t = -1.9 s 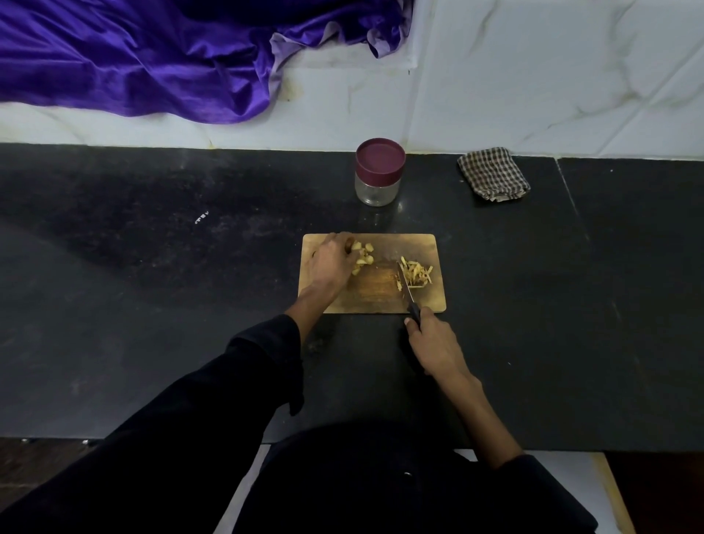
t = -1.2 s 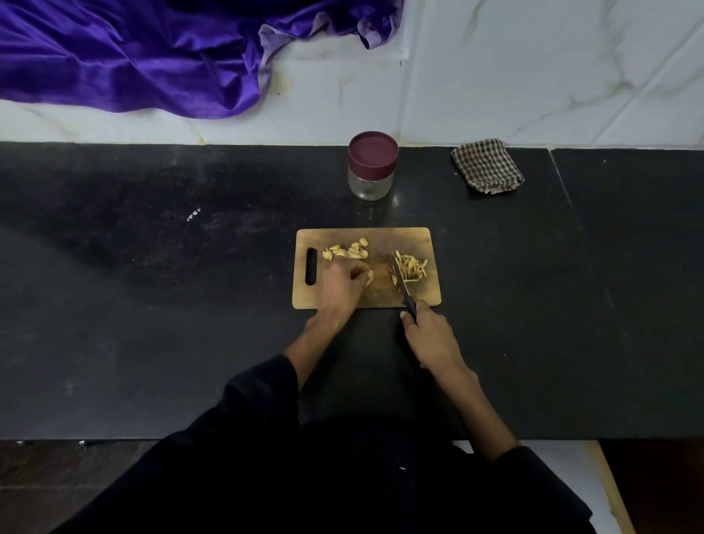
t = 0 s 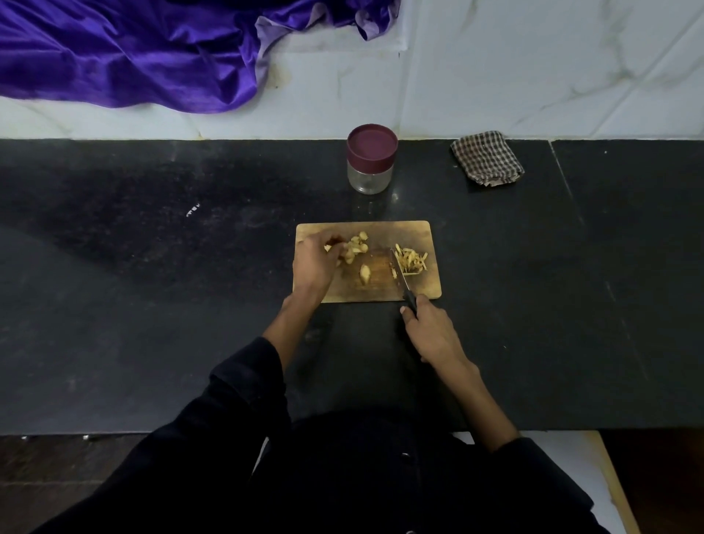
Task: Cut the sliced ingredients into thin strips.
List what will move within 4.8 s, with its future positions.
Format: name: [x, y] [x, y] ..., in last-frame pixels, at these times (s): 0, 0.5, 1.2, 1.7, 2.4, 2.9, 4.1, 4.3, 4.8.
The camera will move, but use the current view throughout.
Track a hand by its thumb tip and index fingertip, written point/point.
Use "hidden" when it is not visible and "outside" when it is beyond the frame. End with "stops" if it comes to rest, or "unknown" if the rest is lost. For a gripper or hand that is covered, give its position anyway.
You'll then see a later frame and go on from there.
black-handled knife: [406, 286] [409, 286] [399, 287] [384, 290] [376, 284] [373, 295] [381, 284] [380, 288] [397, 284]
left hand: [343, 247]/[347, 238] [365, 258]/[372, 256] [366, 272]/[365, 260] stops
right hand: [401, 307]/[406, 306] [405, 308]/[410, 308] [395, 308]/[401, 307] [378, 312]/[384, 316] [368, 302]/[375, 308] [370, 321]/[378, 322] [377, 304]/[382, 307] [378, 313]/[384, 314] [389, 302]/[396, 305]

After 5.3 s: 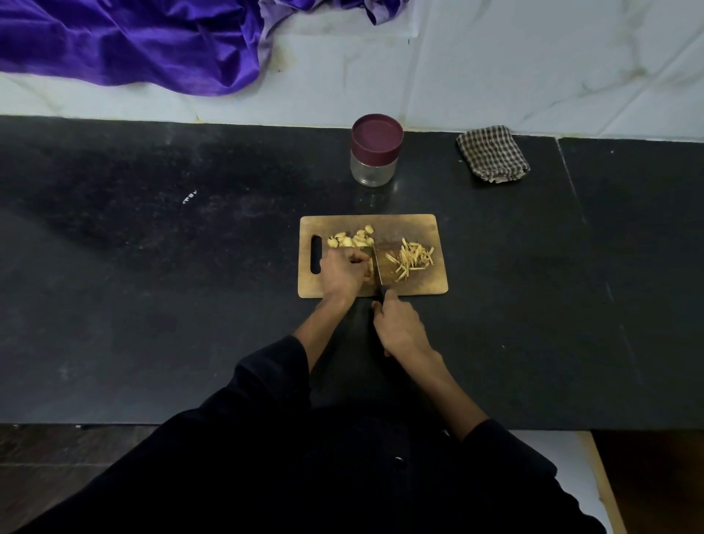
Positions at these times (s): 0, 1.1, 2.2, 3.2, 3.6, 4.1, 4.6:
left hand: [364, 263]/[366, 258] [365, 262]/[365, 257] [364, 263]/[366, 258] [361, 264]/[363, 260] [361, 264]/[364, 260] [363, 265]/[363, 261] [347, 266]/[353, 257]

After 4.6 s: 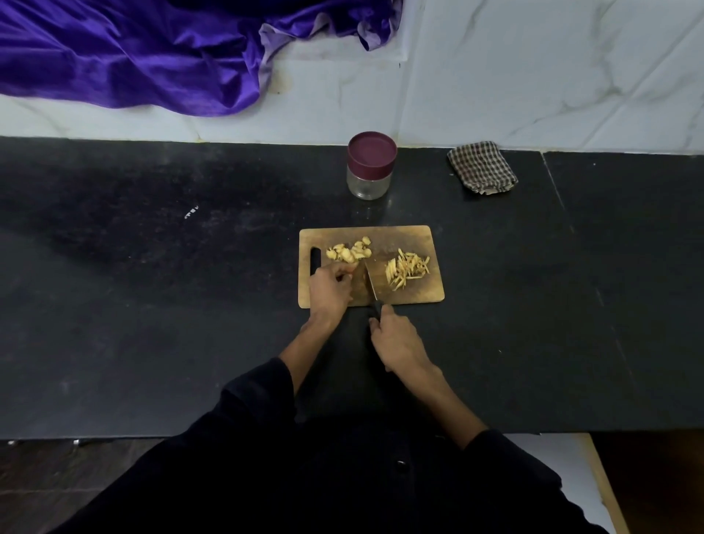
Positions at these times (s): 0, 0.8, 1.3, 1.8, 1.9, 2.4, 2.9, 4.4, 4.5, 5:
black-handled knife: [374, 296] [394, 289] [394, 293] [394, 292] [394, 293] [393, 292] [395, 293] [400, 286] [396, 289] [380, 293]
left hand: [346, 275]/[351, 267] [346, 277]/[353, 270] [348, 261]/[346, 244] [349, 261]/[347, 248] [348, 260]/[347, 249] [366, 279]/[367, 272] [356, 263]/[357, 262] [369, 282]/[364, 258] [364, 281]/[358, 264] [359, 278]/[362, 275]
right hand: [369, 318]/[377, 320] [392, 311]/[398, 314] [392, 314]/[399, 312] [393, 313]/[399, 311] [393, 313]/[399, 312] [392, 312]/[398, 314] [392, 313]/[399, 313] [393, 304]/[399, 307] [391, 302]/[397, 309] [379, 306]/[384, 314]

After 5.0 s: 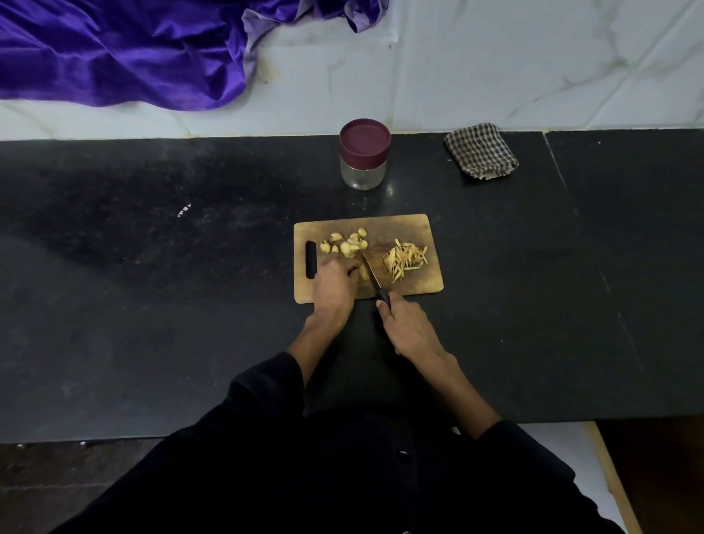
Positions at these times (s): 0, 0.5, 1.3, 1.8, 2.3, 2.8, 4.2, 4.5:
left hand: [356, 271]/[358, 268] [357, 271]/[360, 271] [356, 272]/[359, 272] [357, 271]/[360, 271] [352, 269]/[355, 260] [353, 272]/[357, 265] [347, 286]/[358, 275] [353, 283]/[358, 268]
right hand: [376, 300]/[382, 306] [377, 306]/[383, 309] [372, 302]/[378, 308] [380, 316]/[387, 322] [372, 304]/[379, 308] [374, 309]/[380, 312] [373, 315]/[378, 313] [377, 310]/[384, 312]

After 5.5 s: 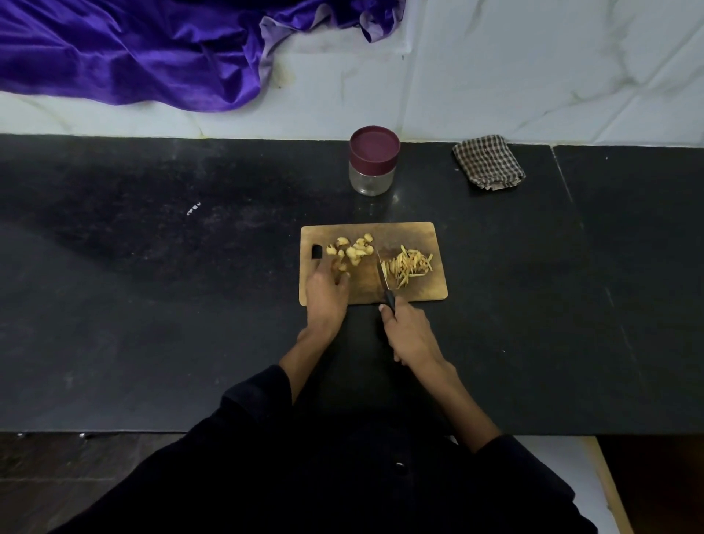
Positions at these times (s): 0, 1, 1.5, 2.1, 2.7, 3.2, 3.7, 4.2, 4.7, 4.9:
left hand: [344, 274]/[340, 258] [355, 254]/[349, 244] [354, 257]/[351, 248] [357, 267]/[362, 265] [346, 249]/[348, 238] [348, 247]/[350, 244] [363, 274]/[362, 269] stops

